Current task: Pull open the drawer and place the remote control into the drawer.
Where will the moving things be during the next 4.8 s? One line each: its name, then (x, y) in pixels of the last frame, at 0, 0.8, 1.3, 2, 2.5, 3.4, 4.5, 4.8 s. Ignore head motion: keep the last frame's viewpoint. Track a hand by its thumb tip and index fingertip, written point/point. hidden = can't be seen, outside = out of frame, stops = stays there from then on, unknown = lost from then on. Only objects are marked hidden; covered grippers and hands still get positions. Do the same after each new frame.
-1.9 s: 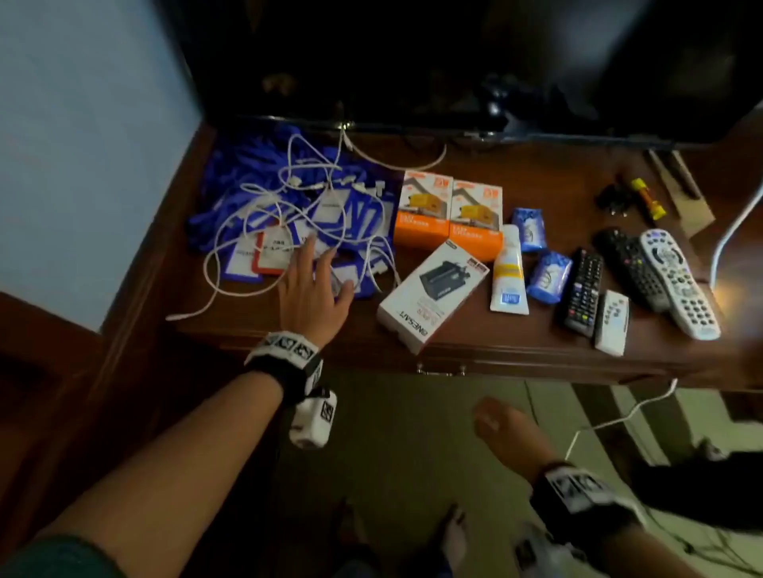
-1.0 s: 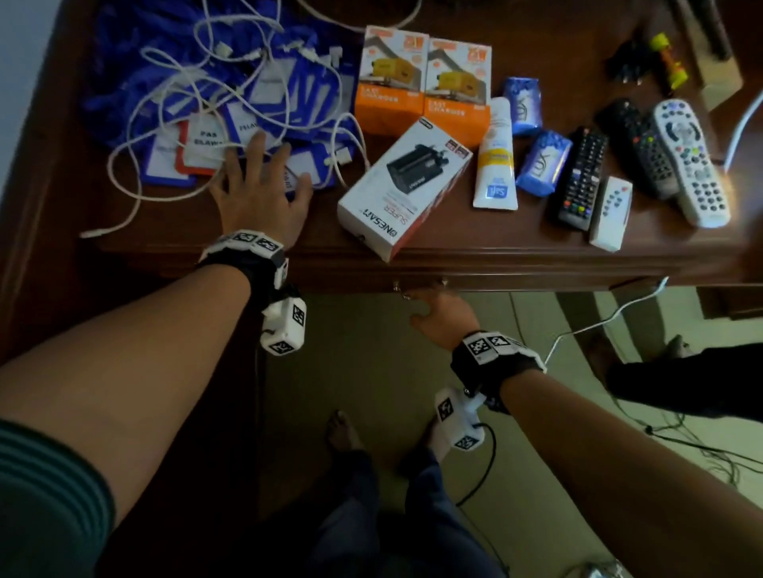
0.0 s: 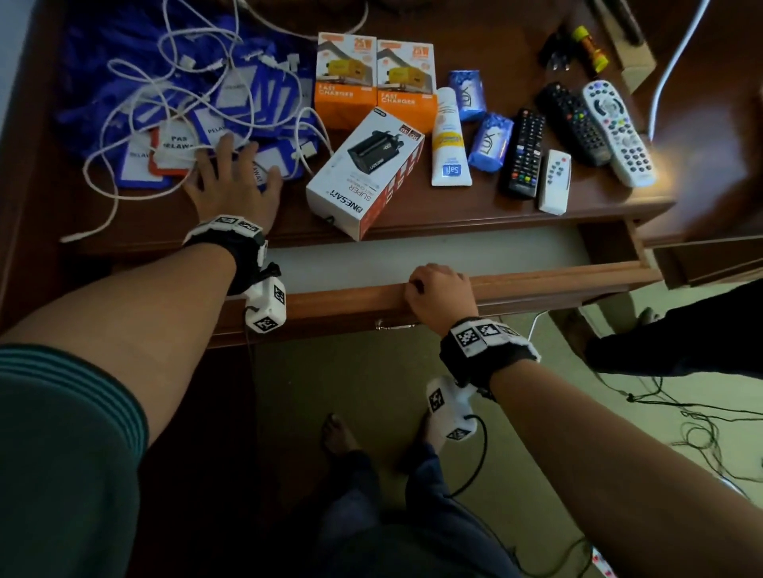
wooden drawer: (399, 287) (396, 344) (383, 347) stops
large white remote: (619, 133) (619, 133) (619, 133) (619, 133) (619, 133) (661, 158) (606, 311) (600, 318)
rounded black remote: (575, 124) (575, 124) (575, 124) (575, 124) (575, 124) (610, 138) (542, 327) (537, 325)
left hand: (272, 172)/(250, 149) (272, 173)/(249, 150) (272, 173)/(249, 148) (444, 199)/(456, 196) (615, 167)/(627, 164) (621, 184)/(618, 158) (552, 350)/(535, 324) (539, 356)/(532, 329)
right hand: (411, 282)/(413, 288) (401, 406)/(434, 419) (419, 392)/(436, 410) (552, 301)/(542, 316) (656, 185)/(642, 181) (640, 211)/(657, 196) (571, 327)/(574, 334) (561, 340)/(576, 341)

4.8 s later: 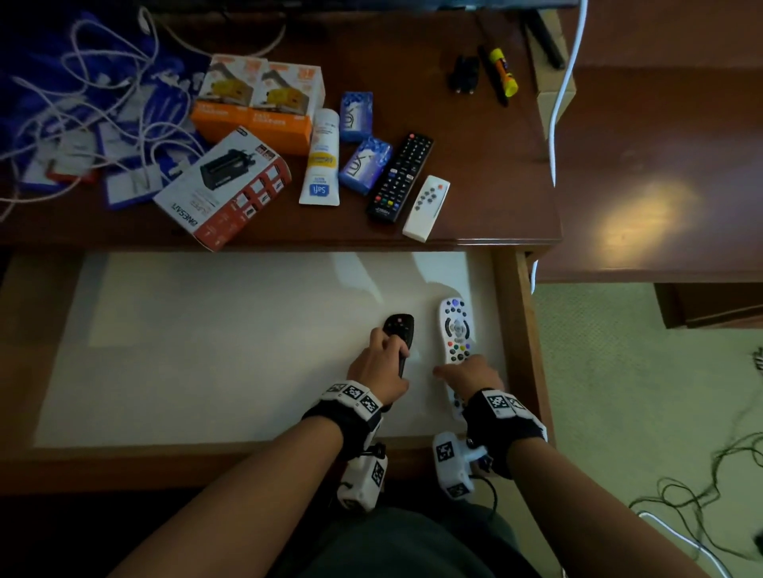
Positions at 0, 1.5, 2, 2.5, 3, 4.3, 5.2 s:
large white remote: (457, 352) (489, 359) (504, 372) (504, 372) (504, 372) (504, 372) (492, 378)
rounded black remote: (396, 352) (457, 380) stops
slim black remote: (401, 176) (401, 176) (401, 176) (406, 171) (410, 197) (397, 375) (404, 381)
small white remote: (426, 209) (426, 209) (426, 209) (430, 199) (479, 212) (432, 398) (430, 399)
left hand: (406, 383)/(405, 355) (456, 386)/(433, 327) (447, 320)/(436, 296) (416, 202)/(418, 166) (422, 221)/(418, 195) (402, 370)/(379, 355) (401, 384)/(385, 359)
right hand: (433, 370)/(455, 372) (472, 365)/(471, 352) (487, 282)/(505, 294) (417, 232)/(415, 198) (470, 237)/(471, 215) (414, 374)/(418, 372) (455, 341)/(458, 318)

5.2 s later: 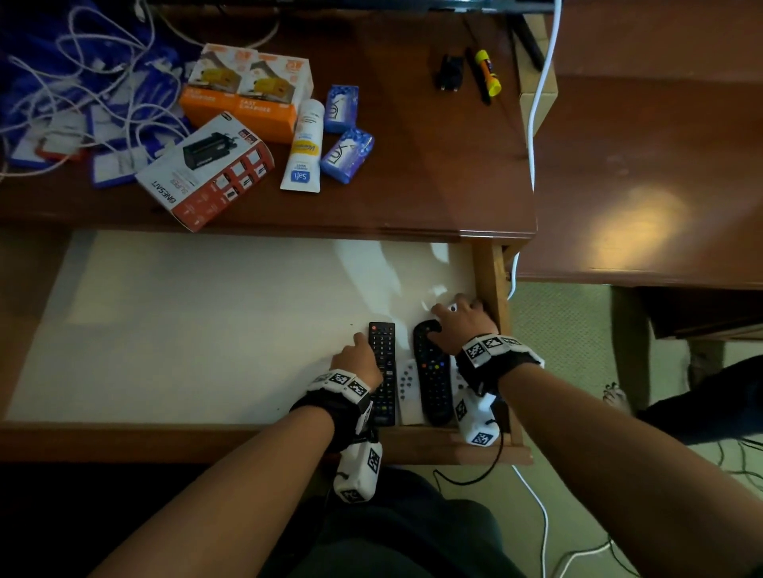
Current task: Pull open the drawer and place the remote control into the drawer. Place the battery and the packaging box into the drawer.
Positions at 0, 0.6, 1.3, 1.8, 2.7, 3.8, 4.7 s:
black plug adapter: (449, 73) (449, 73) (449, 73) (449, 73) (449, 73) (417, 161) (389, 281)
yellow glue stick and black pen: (486, 73) (486, 73) (486, 73) (486, 73) (486, 73) (471, 151) (437, 288)
left hand: (375, 373)/(361, 348) (409, 401)/(384, 322) (400, 387)/(381, 319) (426, 244)/(423, 238) (449, 124)/(455, 54) (420, 186)/(412, 172) (397, 298)/(391, 294)
right hand: (432, 332)/(436, 311) (434, 324)/(425, 309) (436, 343)/(434, 319) (440, 272)/(448, 281) (472, 112)/(477, 69) (466, 162)/(487, 148) (436, 304)/(447, 303)

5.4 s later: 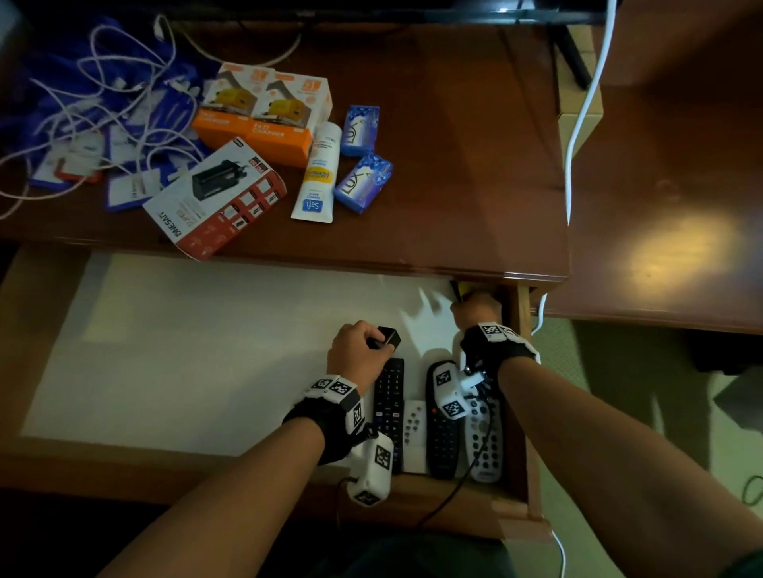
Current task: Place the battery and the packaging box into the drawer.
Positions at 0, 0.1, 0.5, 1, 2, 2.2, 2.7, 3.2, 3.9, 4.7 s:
black plug adapter: (385, 340) (388, 341) (409, 326) (415, 314) (471, 306) stops
yellow glue stick and black pen: (463, 292) (462, 292) (490, 310) stops
blue Lux soap bar: (364, 182) (364, 182) (364, 182) (364, 182) (364, 182) (364, 182) (364, 182) (364, 182) (362, 193) (378, 222)
blue Lux soap bar: (360, 130) (360, 130) (360, 130) (360, 130) (360, 130) (360, 130) (360, 130) (360, 130) (359, 126) (456, 200)
left hand: (391, 344)/(383, 338) (394, 347)/(384, 340) (419, 333)/(407, 331) (430, 324)/(401, 300) (489, 315)/(464, 285) (483, 315)/(460, 289) (396, 346)/(398, 338) (326, 310)/(330, 309) (364, 208)/(359, 170) (388, 239)/(369, 222)
right hand: (459, 307)/(459, 318) (464, 307)/(460, 317) (467, 324)/(470, 327) (510, 334)/(520, 329) (506, 327)/(518, 332) (505, 330)/(515, 331) (508, 332)/(522, 325) (436, 304)/(440, 287) (344, 147)/(340, 132) (439, 241)/(444, 217)

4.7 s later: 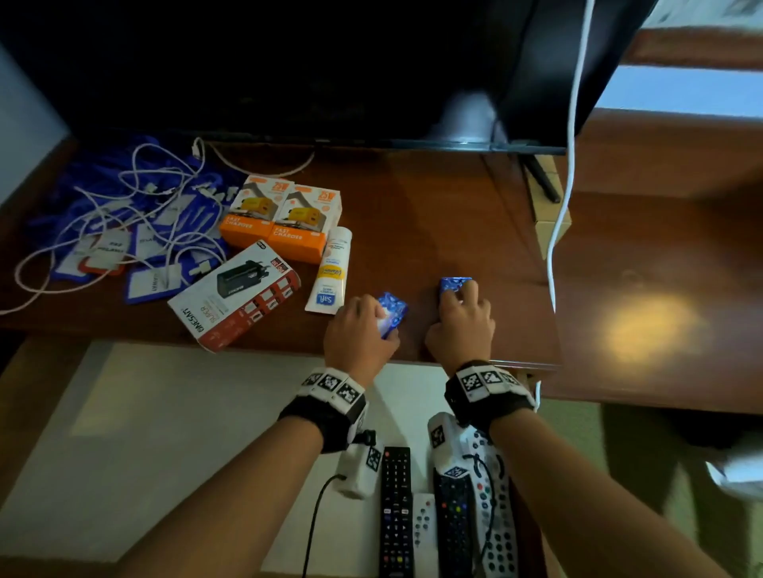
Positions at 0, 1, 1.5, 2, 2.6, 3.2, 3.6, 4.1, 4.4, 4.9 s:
blue Lux soap bar: (386, 315) (340, 496) (318, 472) (324, 484) (355, 526) (364, 545) (365, 545) (368, 539) stops
blue Lux soap bar: (454, 293) (433, 363) (362, 449) (373, 439) (367, 437) (365, 481) (364, 481) (357, 480) stops
white Safi tube: (330, 272) (330, 272) (330, 272) (330, 272) (330, 272) (330, 272) (330, 272) (330, 272) (330, 272) (358, 279)
white and red Onesam box: (235, 293) (235, 293) (235, 293) (235, 293) (235, 293) (235, 293) (235, 293) (235, 293) (238, 285) (235, 276)
left hand: (396, 331)/(379, 316) (361, 498)/(334, 463) (336, 476)/(315, 453) (324, 465)/(323, 468) (354, 513)/(340, 484) (356, 544)/(350, 503) (357, 540)/(350, 506) (316, 360)/(317, 348) (269, 288)/(260, 255) (239, 294)/(255, 243)
right hand: (443, 333)/(446, 310) (417, 386)/(431, 343) (354, 426)/(355, 421) (381, 440)/(373, 413) (378, 436)/(369, 416) (383, 452)/(367, 450) (379, 457)/(371, 456) (376, 365)/(374, 372) (325, 302)/(332, 281) (338, 311)/(346, 300)

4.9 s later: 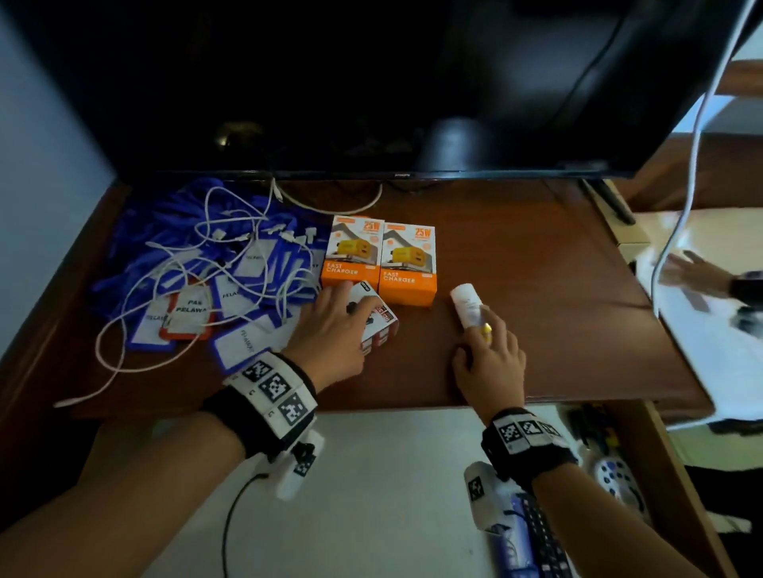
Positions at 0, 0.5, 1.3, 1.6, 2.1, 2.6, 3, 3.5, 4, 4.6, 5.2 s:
white Safi tube: (475, 319) (492, 333) (555, 480) (541, 516) (483, 575) outside outside outside outside outside outside
orange and white charger box: (408, 261) (413, 262) (461, 331) (468, 413) (414, 527) (419, 569) (430, 576) outside stops
left hand: (365, 350)/(377, 293) (434, 333)/(430, 267) (487, 392)/(463, 351) (481, 487)/(460, 443) outside/(400, 505) outside/(409, 556) outside/(407, 513) outside/(420, 523) outside/(425, 522) (391, 488)/(381, 462) (334, 387)/(327, 336)
right hand: (461, 356)/(464, 343) (477, 366)/(480, 353) (534, 502)/(562, 452) (515, 513)/(529, 485) (453, 534)/(459, 498) (475, 544)/(479, 533) (505, 522)/(497, 500) (465, 562)/(448, 515) (473, 543)/(460, 521) (454, 467)/(448, 467) (350, 286)/(352, 278)

